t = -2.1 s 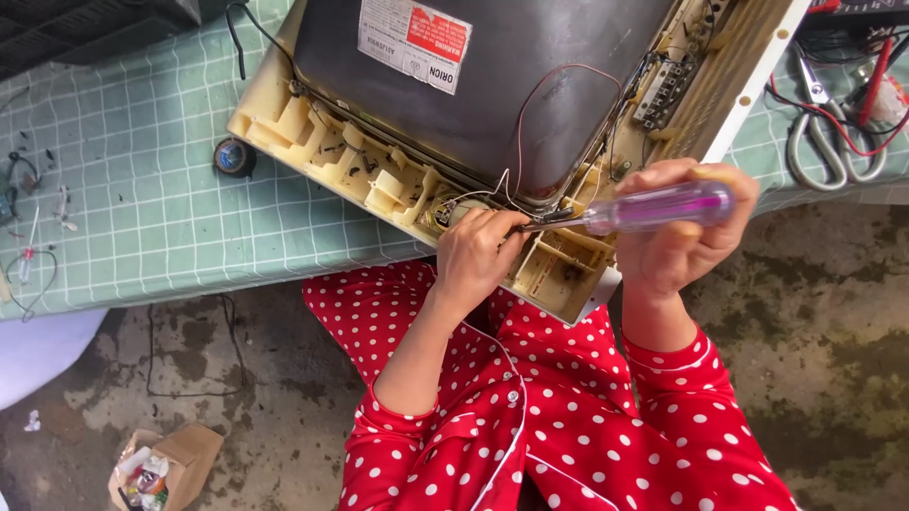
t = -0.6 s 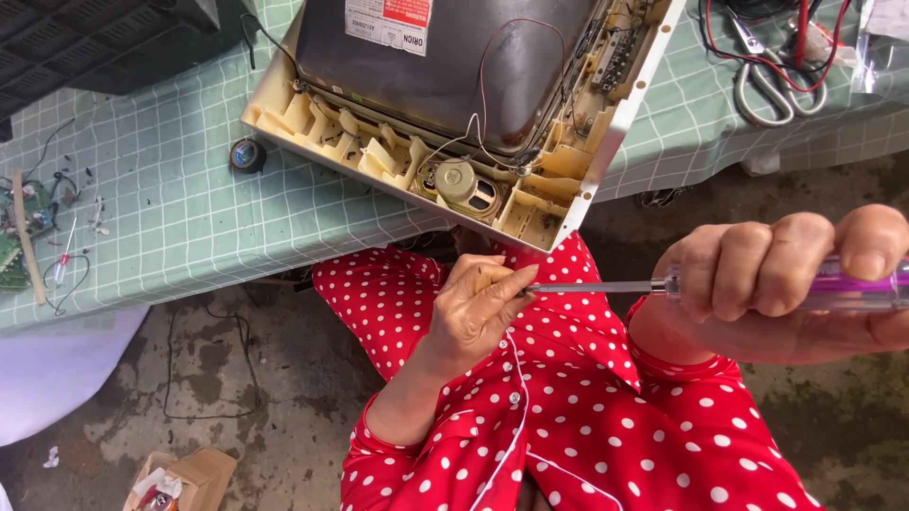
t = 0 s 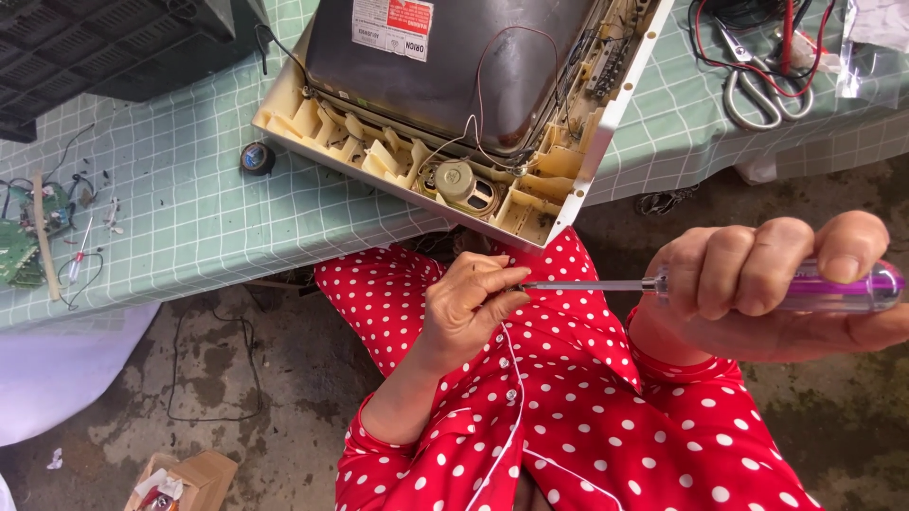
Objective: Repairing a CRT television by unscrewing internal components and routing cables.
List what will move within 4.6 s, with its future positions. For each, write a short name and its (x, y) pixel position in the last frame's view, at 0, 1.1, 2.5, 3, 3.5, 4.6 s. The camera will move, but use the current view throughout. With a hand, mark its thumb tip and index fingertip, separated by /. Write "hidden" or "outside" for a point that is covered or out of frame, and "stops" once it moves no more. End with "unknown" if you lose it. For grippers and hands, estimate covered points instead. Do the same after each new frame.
purple-handled screwdriver: (703, 285) (691, 309) (634, 191) (552, 136) (527, 138) (503, 154)
small dark screw: (517, 287) (509, 297) (508, 238) hidden hidden hidden
left hand: (531, 302)/(524, 273) (512, 308)/(516, 288) (503, 244)/(519, 230) (450, 196)/(453, 181) (461, 188)/(462, 176) (506, 189)/(474, 143)
right hand: outside/(835, 282) (896, 354)/(833, 316) (708, 206)/(680, 159) (547, 140)/(561, 110) (508, 151)/(521, 122) (505, 163)/(512, 111)

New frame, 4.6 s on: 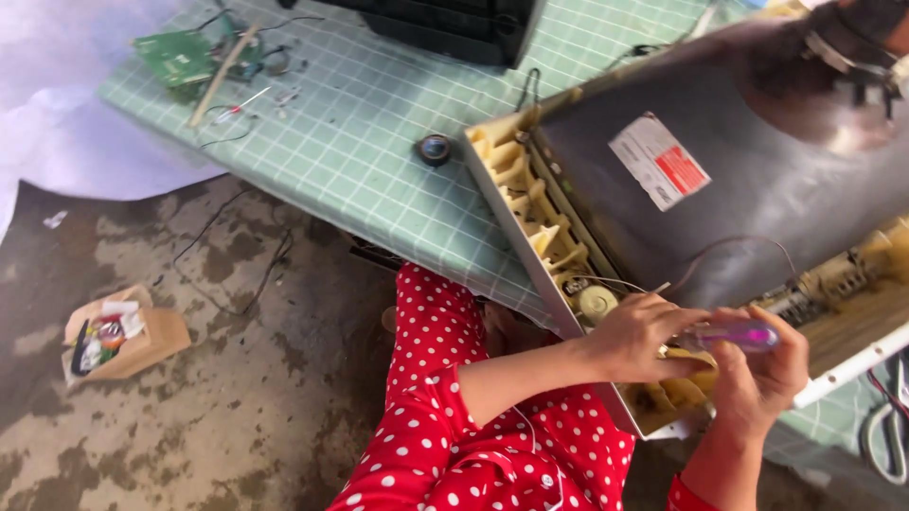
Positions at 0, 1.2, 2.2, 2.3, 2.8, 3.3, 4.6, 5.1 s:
left hand: (700, 365)/(709, 312) (716, 354)/(723, 314) (722, 351)/(712, 325) (721, 355)/(713, 330) (724, 366)/(719, 328) (725, 362)/(719, 334) (722, 358)/(719, 315) (721, 363)/(718, 323)
right hand: (718, 346)/(762, 314) (720, 349)/(759, 324) (722, 349)/(748, 315) (714, 348)/(742, 318) (705, 349)/(741, 321) (709, 352)/(748, 329) (711, 352)/(746, 312) (713, 352)/(750, 321)

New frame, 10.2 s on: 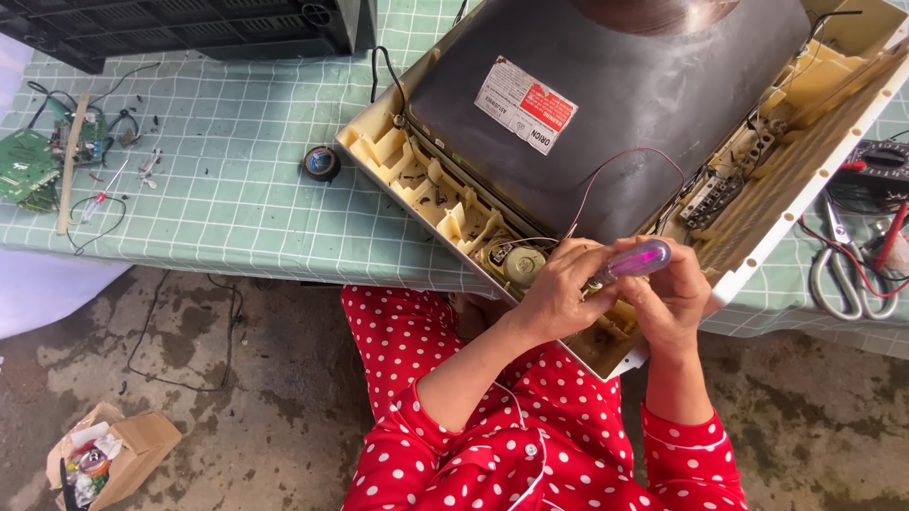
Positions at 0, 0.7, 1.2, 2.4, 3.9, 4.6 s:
left hand: (627, 284)/(619, 256) (627, 287)/(620, 259) (625, 286)/(619, 260) (635, 304)/(617, 290) (628, 279)/(612, 269) (624, 286)/(630, 260)
right hand: (624, 280)/(642, 241) (622, 289)/(641, 235) (612, 281)/(622, 236) (593, 270)/(623, 277) (597, 254)/(630, 242) (611, 281)/(639, 266)

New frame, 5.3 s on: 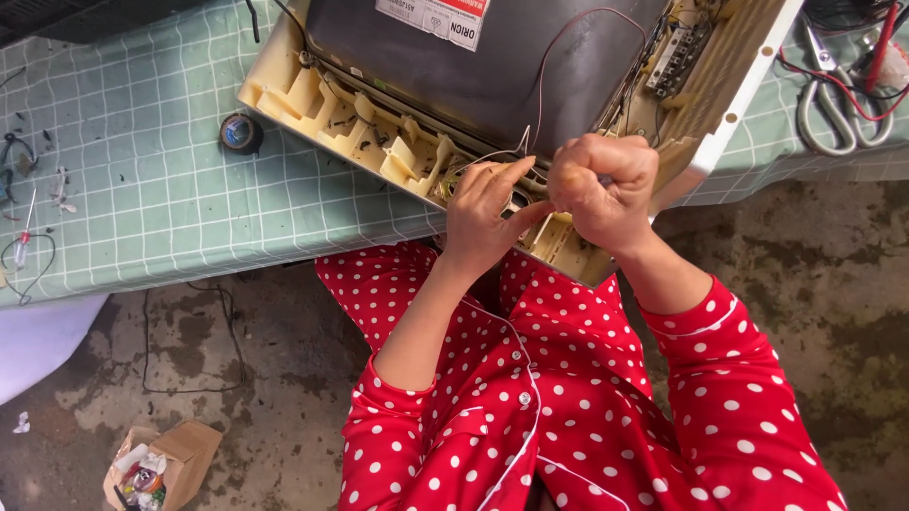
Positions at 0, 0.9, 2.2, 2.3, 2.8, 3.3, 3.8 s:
purple-handled screwdriver: (599, 182) (601, 172) (635, 221) (634, 224) (645, 235) (651, 249) (651, 249)
open CRT television in cream casing: (511, 71) (511, 71) (511, 71) (511, 71) (511, 71) (511, 71) (549, 51)
left hand: (555, 209)/(533, 159) (539, 189)/(538, 169) (532, 190)/(530, 174) (532, 190)/(529, 175) (534, 196)/(531, 180) (396, 191)/(390, 178) (406, 191)/(398, 197)
right hand: (558, 174)/(565, 206) (549, 173)/(560, 194) (667, 218)/(643, 227) (682, 223)/(652, 231) (641, 234)/(660, 211) (702, 197)/(762, 153) (662, 185)/(729, 97)

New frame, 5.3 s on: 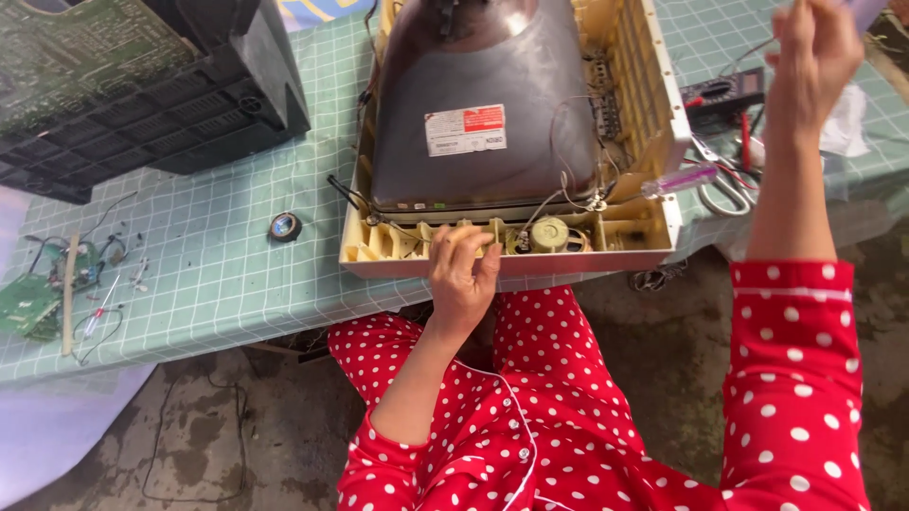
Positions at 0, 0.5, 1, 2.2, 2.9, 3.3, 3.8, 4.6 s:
purple-handled screwdriver: (668, 185) (668, 185) (668, 185) (668, 185) (668, 185) (668, 185) (680, 165) (826, 108)
left hand: (499, 247)/(490, 236) (757, 234)/(724, 153) (732, 305)/(705, 238) (727, 407)/(715, 352) (548, 246)/(535, 210) (465, 205)/(452, 181) (462, 206)/(448, 183) (460, 205)/(453, 194)

